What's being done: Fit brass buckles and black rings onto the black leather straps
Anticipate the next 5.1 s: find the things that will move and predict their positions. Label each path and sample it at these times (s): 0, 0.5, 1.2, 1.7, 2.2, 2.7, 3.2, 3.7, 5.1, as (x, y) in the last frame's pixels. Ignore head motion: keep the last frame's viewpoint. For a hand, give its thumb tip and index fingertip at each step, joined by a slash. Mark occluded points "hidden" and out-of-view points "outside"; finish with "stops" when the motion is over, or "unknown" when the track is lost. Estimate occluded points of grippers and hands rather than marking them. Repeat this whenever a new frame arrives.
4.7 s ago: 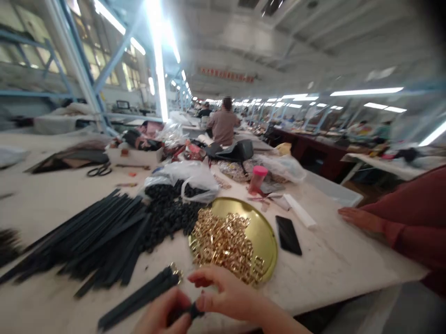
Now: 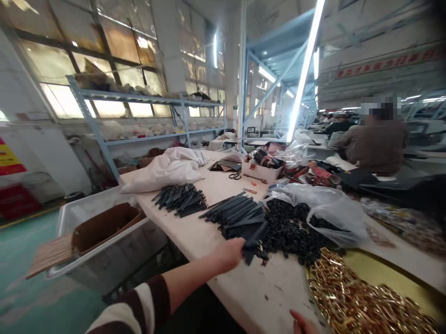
bundle of buckled black straps: (251, 250) (188, 195) hidden hidden hidden hidden hidden hidden hidden
black leather strap: hidden hidden (260, 228) outside (265, 302) (259, 300) (263, 328) outside (280, 292)
small black ring: hidden hidden hidden hidden hidden (297, 252) (296, 285) (313, 324) (283, 290)
left hand: (239, 251)/(243, 249) (195, 199)/(196, 197) (260, 228)/(259, 227) (296, 313)/(298, 315) (277, 288)/(278, 286) (270, 282)/(277, 276) (278, 312)/(289, 306) outside (283, 291)/(286, 295)

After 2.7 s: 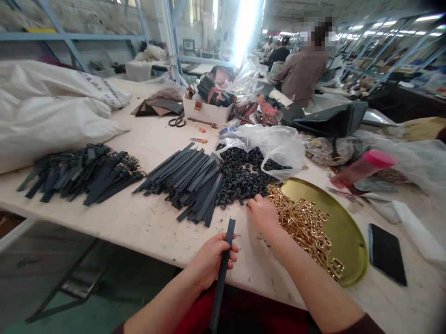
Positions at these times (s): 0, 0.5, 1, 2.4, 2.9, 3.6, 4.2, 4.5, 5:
black leather strap: (222, 274) (230, 308) outside (241, 254) (239, 261) (244, 318) (250, 309) (254, 310) (259, 314)
small black ring: (249, 201) (256, 244) (269, 268) (244, 251) (243, 246) hidden hidden hidden hidden
brass buckle: hidden hidden hidden hidden (269, 240) (272, 307) (270, 288) (274, 291) (268, 302)
left hand: (231, 250)/(236, 238) (243, 285)/(252, 268) (265, 310)/(275, 304) (244, 253)/(246, 253) (258, 245)/(255, 246) (274, 308)/(264, 308) (262, 307)/(256, 318) (262, 309)/(256, 323) (270, 318)/(269, 326)
right hand: (251, 207)/(250, 210) (262, 244)/(259, 237) (274, 269)/(271, 266) (267, 207)/(265, 207) (271, 240)/(268, 243) (278, 313)/(274, 268) (275, 293)/(271, 281) (280, 297)/(273, 275) (275, 306)/(271, 301)

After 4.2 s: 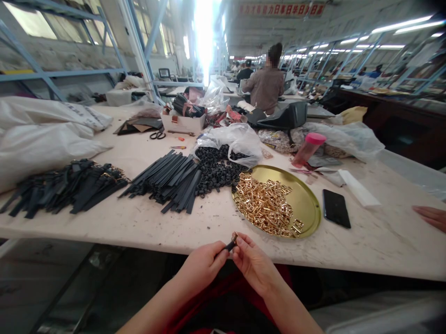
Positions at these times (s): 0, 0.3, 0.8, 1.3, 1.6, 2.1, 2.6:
black leather strap: (220, 257) (222, 256) (225, 257) (225, 254) (227, 256) (227, 247) (210, 222)
brass buckle: (234, 238) (237, 239) (232, 247) (230, 247) (229, 245) (228, 238) hidden
left hand: (228, 252)/(226, 264) (228, 253)/(225, 267) (232, 256)/(234, 264) (233, 248)/(231, 256) (234, 248)/(231, 256) (233, 246)/(228, 242) (216, 216)/(215, 224)
right hand: (237, 239)/(236, 236) (239, 240)/(238, 231) (236, 247)/(237, 249) (238, 240)/(235, 249) (238, 249)/(235, 249) (232, 240)/(233, 250) (236, 188)/(234, 190)

